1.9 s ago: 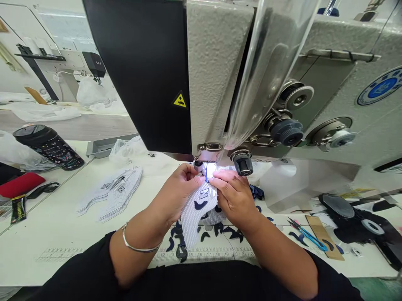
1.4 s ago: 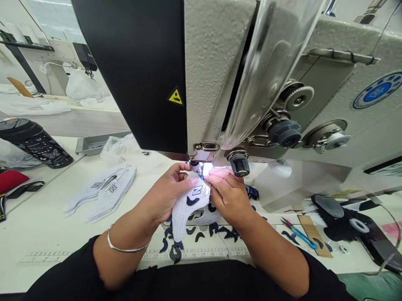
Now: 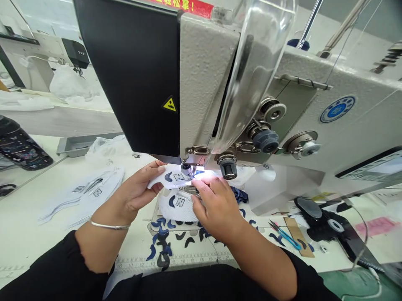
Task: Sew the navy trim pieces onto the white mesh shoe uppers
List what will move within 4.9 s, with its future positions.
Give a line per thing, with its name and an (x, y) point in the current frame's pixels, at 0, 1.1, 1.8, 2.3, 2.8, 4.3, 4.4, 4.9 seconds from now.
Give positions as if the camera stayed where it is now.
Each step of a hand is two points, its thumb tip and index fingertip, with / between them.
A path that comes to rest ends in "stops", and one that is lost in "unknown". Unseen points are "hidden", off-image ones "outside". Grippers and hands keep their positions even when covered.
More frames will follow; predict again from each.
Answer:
white mesh shoe upper: (178, 189) (184, 202) (181, 199) (181, 200) (179, 201) (193, 210) (192, 210) (190, 213)
curved navy trim piece: hidden hidden hidden hidden (226, 192) (202, 191) (202, 190) (197, 195)
left hand: (167, 168)/(167, 168) (183, 175)/(183, 179) (185, 172)/(186, 176) (178, 181)/(178, 184) (181, 188)/(172, 194) (194, 196)/(194, 198) stops
right hand: (195, 195)/(192, 181) (194, 195)/(195, 178) (193, 197)/(194, 181) (198, 194)/(195, 179) (226, 188)/(226, 188) (205, 187)/(208, 193) stops

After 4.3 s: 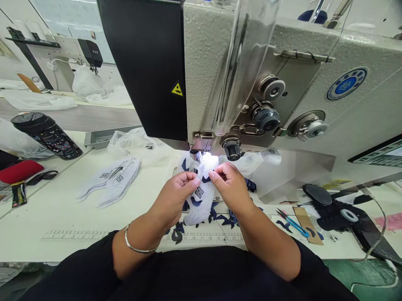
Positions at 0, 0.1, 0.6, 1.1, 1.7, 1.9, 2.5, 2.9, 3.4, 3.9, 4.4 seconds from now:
white mesh shoe upper: (200, 192) (200, 192) (198, 195) (193, 188) (191, 183) (191, 183) (192, 181) (192, 181) (192, 183) (190, 181) (187, 178)
curved navy trim piece: (209, 176) (209, 175) (205, 179) (201, 174) (201, 167) stops
left hand: (202, 179)/(201, 182) (202, 179)/(201, 182) (203, 178)/(200, 182) (200, 172)/(192, 171) (202, 167)/(201, 163) (204, 166)/(203, 164) (204, 165)/(201, 166) (203, 167)/(200, 165) (200, 167)/(197, 161) (195, 174)/(189, 168) (192, 171)/(187, 163)
right hand: (211, 172)/(215, 178) (211, 172)/(215, 178) (209, 174)/(213, 179) (214, 179)/(202, 172) (214, 176)/(204, 168) (214, 176)/(203, 168) (212, 175)/(203, 167) stops

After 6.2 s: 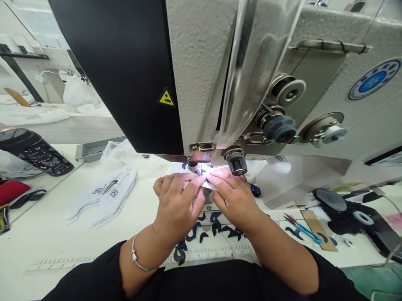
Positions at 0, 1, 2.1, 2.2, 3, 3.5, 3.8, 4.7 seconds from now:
white mesh shoe upper: (201, 178) (209, 180) (206, 177) (206, 177) (196, 177) (184, 180) stops
white mesh shoe upper: (107, 192) (107, 192) (107, 192) (107, 192) (107, 192) (108, 189) (109, 188) (191, 224)
left hand: (198, 188)/(204, 179) (199, 181)/(202, 182) (194, 189)/(202, 180) (194, 188)/(201, 179) (146, 177)/(148, 176) (125, 196)/(116, 188) (123, 196)/(116, 185) (172, 259)/(180, 255)
right hand: (216, 186)/(206, 177) (218, 190)/(210, 188) (211, 193)/(202, 189) (212, 192)/(202, 187) (215, 187)/(203, 179) unknown

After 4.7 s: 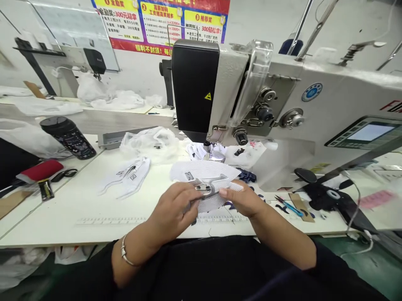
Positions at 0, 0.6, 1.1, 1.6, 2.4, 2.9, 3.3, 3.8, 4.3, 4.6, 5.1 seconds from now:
white mesh shoe upper: (207, 182) (225, 171) (225, 169) (227, 172) (228, 172) (226, 171) (226, 171) (218, 164) (213, 167) stops
curved navy trim piece: hidden hidden hidden hidden (197, 186) (197, 178) (213, 175) (208, 159) (207, 163) stops
left hand: (194, 204)/(202, 197) (202, 166)/(198, 160) (200, 161)/(197, 156) (196, 186)/(196, 184) (194, 185)/(195, 185) (193, 178)/(195, 179) (210, 181)/(209, 172) (208, 157)/(204, 160) (207, 161)/(203, 165) stops
right hand: (221, 191)/(214, 187) (244, 165)/(240, 160) (243, 163)/(239, 158) (251, 160)/(247, 164) (249, 162)/(245, 165) (250, 164)/(247, 167) (215, 181)/(218, 186) (228, 165)/(220, 161) (220, 171)/(213, 167) stops

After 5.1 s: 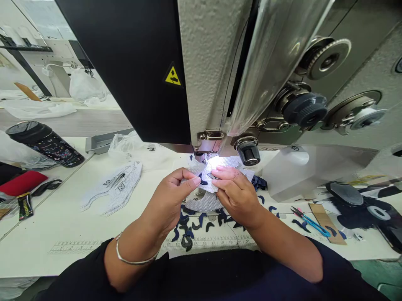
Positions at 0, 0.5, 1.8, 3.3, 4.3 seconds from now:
curved navy trim piece: (202, 180) (205, 181) (205, 181) (206, 178) (208, 169)
left hand: (200, 178)/(194, 183) (203, 180)/(197, 184) (203, 178)/(198, 178) (205, 174)/(197, 161) (208, 167)/(202, 163)
right hand: (221, 186)/(211, 184) (220, 185)/(210, 184) (220, 185)/(208, 184) (222, 186)/(211, 182) (222, 175)/(211, 172)

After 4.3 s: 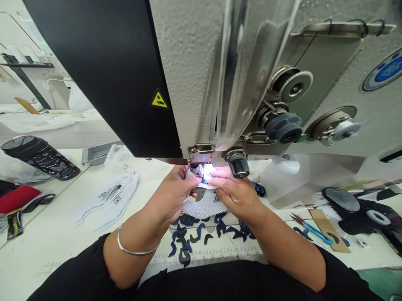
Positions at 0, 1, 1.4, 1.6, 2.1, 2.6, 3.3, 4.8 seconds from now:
white mesh shoe upper: (206, 196) (206, 198) (204, 196) (202, 196) (201, 194) (209, 197) (205, 200) (212, 177)
left hand: (204, 177)/(197, 173) (203, 178)/(195, 175) (198, 177)/(189, 170) (196, 177)/(188, 171) (188, 184)/(184, 173) (197, 189)/(202, 182) (194, 185)/(196, 179) (186, 177)/(185, 177)
right hand: (218, 185)/(207, 183) (218, 184)/(209, 182) (217, 185)/(206, 179) (217, 186)/(206, 179) (212, 190)/(204, 179) (214, 191)/(206, 180) (208, 192)/(206, 181) (232, 197)/(226, 200)

